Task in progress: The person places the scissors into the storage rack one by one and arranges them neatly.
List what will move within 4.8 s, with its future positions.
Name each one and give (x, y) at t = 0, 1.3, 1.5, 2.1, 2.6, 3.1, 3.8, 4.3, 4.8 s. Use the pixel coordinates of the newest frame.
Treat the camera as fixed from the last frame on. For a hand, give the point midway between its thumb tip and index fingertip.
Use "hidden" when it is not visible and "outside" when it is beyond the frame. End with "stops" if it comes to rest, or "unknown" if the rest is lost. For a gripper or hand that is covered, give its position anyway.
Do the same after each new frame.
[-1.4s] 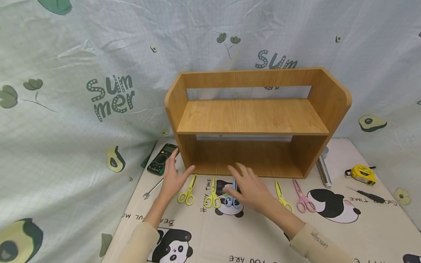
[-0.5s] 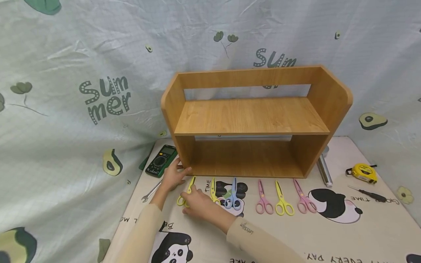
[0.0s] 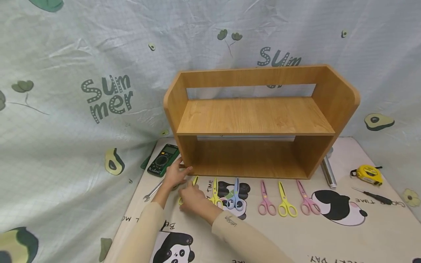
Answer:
yellow scissors: (191, 188) (191, 194) (191, 195) (193, 199) (197, 194) (197, 165) (187, 136) (191, 126) (190, 127)
right hand: (179, 201) (185, 202) (185, 203) (189, 205) (194, 203) (195, 173) (184, 138) (187, 127) (187, 128)

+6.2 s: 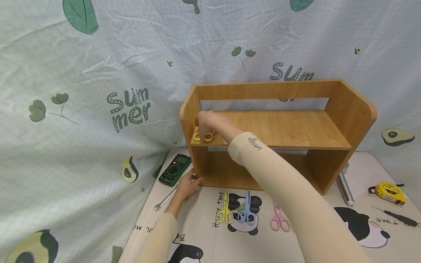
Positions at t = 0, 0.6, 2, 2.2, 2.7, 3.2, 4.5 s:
right hand: (197, 134) (200, 155) (219, 216) (219, 214) (221, 216) (221, 217) (219, 219)

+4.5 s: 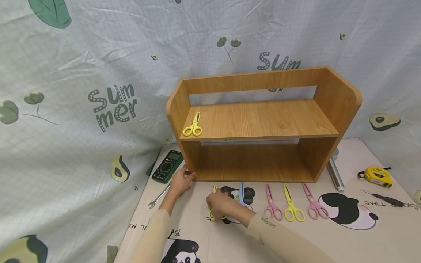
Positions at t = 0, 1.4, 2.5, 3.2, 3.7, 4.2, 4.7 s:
yellow scissors: (213, 204) (211, 171) (213, 127) (216, 127) stops
right hand: (212, 213) (211, 183) (206, 129) (211, 128) stops

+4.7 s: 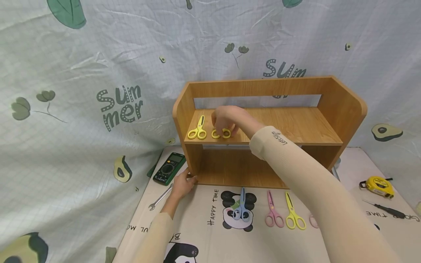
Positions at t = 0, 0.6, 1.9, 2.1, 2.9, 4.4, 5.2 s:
right hand: (215, 131) (217, 161) (233, 216) (233, 214) (236, 214) (234, 218) (237, 215)

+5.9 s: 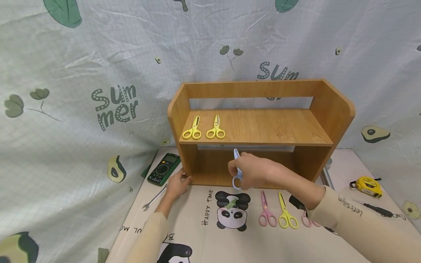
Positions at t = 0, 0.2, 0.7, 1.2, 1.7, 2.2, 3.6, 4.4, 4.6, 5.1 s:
blue scissors: (237, 172) (236, 162) (234, 137) (236, 133) (238, 132) (238, 132) stops
right hand: (238, 184) (236, 172) (231, 140) (232, 133) (232, 134) (231, 134) (234, 167) (255, 216) stops

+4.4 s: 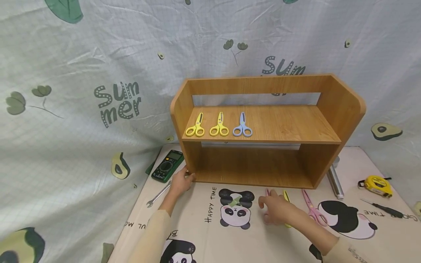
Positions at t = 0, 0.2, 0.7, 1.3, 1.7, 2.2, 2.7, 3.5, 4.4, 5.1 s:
pink scissors: (268, 202) (268, 205) (267, 207) (266, 207) (265, 207) (265, 208) (266, 209) (266, 210) (272, 197) (276, 153)
right hand: (259, 214) (260, 216) (262, 216) (261, 217) (261, 217) (261, 217) (262, 218) (261, 218) (266, 210) (269, 165)

